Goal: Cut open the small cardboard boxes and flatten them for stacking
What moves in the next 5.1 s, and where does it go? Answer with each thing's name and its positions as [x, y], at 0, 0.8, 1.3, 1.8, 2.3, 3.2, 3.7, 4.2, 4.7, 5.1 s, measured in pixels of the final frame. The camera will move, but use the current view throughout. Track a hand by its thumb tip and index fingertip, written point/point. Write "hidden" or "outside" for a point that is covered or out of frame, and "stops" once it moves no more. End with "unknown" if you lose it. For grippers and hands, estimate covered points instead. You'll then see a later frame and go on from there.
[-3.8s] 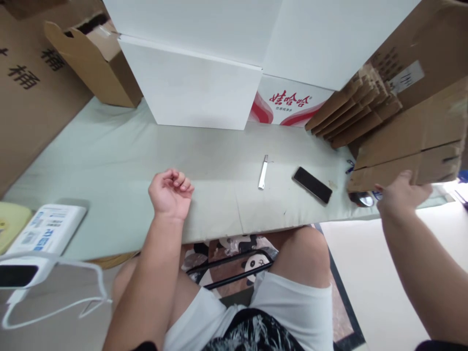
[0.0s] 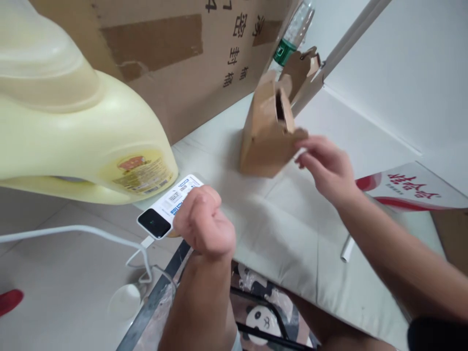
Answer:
small brown cardboard box with torn flap: [269, 132] [345, 253] [354, 251] [350, 240] [323, 227] [348, 220] [351, 227] [351, 228] stops
white utility knife: [348, 249] [348, 249] [348, 249] [348, 249] [348, 249] [348, 249] [348, 249] [354, 235] [427, 245] outside
left hand: [206, 189]/[207, 218] [310, 213]/[325, 193] [342, 222]/[334, 203] [354, 221]/[347, 202] [313, 203]/[320, 198] [322, 224]/[309, 237] [367, 259]/[375, 244] [366, 259]/[366, 241] [365, 259]/[373, 243] [364, 260]/[368, 242]
right hand: [298, 153]/[291, 149] [417, 294]/[411, 301] [441, 300]/[420, 265] [407, 267]/[400, 235] [402, 252]/[379, 226] [439, 277]/[386, 239] [389, 270]/[363, 241] [352, 244]/[346, 234] [421, 255]/[413, 237] outside

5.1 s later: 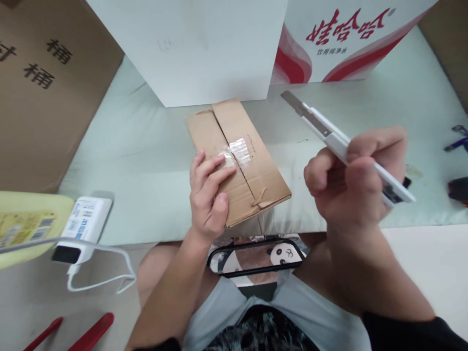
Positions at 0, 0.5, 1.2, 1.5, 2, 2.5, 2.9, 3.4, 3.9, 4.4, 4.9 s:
small brown cardboard box with torn flap: [238, 162] [230, 162] [231, 162] [230, 162] [235, 166] [241, 170] [242, 170] [241, 165] [206, 136] [212, 137] [228, 139]
white utility knife: [344, 146] [273, 183] [271, 190] [274, 192] [288, 208] [299, 221] [307, 234] [368, 182] [284, 141] hidden hidden
left hand: [224, 196]/[235, 169] [227, 195]/[238, 170] [226, 195]/[239, 170] [227, 195]/[239, 170] [229, 200]/[243, 176] [231, 202]/[246, 178] [230, 202]/[245, 178] [224, 196]/[238, 172] [163, 168]/[184, 152] [195, 184]/[201, 156] [186, 173]/[187, 149]
right hand: [353, 162]/[339, 166] [262, 185]/[249, 172] [258, 187]/[249, 176] [261, 189]/[252, 182] [272, 199]/[266, 198] [280, 211]/[274, 211] [283, 211]/[278, 222] [350, 165]/[327, 152] [273, 166]/[277, 150] [260, 172]/[258, 153] [261, 170]/[268, 154]

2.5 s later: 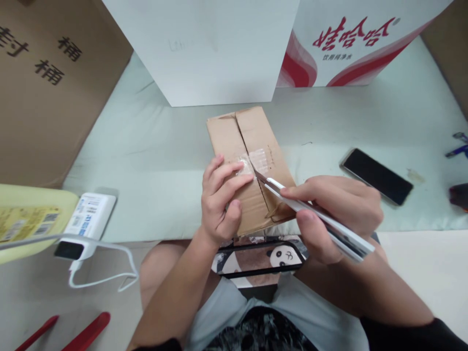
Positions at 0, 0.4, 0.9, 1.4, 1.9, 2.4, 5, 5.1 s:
small brown cardboard box with torn flap: [250, 170] [250, 170] [250, 164] [214, 135] [220, 137] [236, 139] [224, 156] [218, 153]
white utility knife: [316, 217] [324, 229] [379, 182] [289, 143] hidden hidden hidden hidden
left hand: [240, 200]/[254, 178] [238, 200]/[253, 178] [233, 194]/[246, 171] [172, 166]/[191, 150] [204, 182]/[209, 154] [195, 171]/[195, 147] unknown
right hand: [292, 209]/[284, 209] [295, 209]/[288, 221] [361, 167]/[337, 154] [277, 167]/[281, 152] [265, 173]/[263, 154] [266, 170]/[273, 155] [312, 147]/[304, 154] [298, 152]/[301, 153]

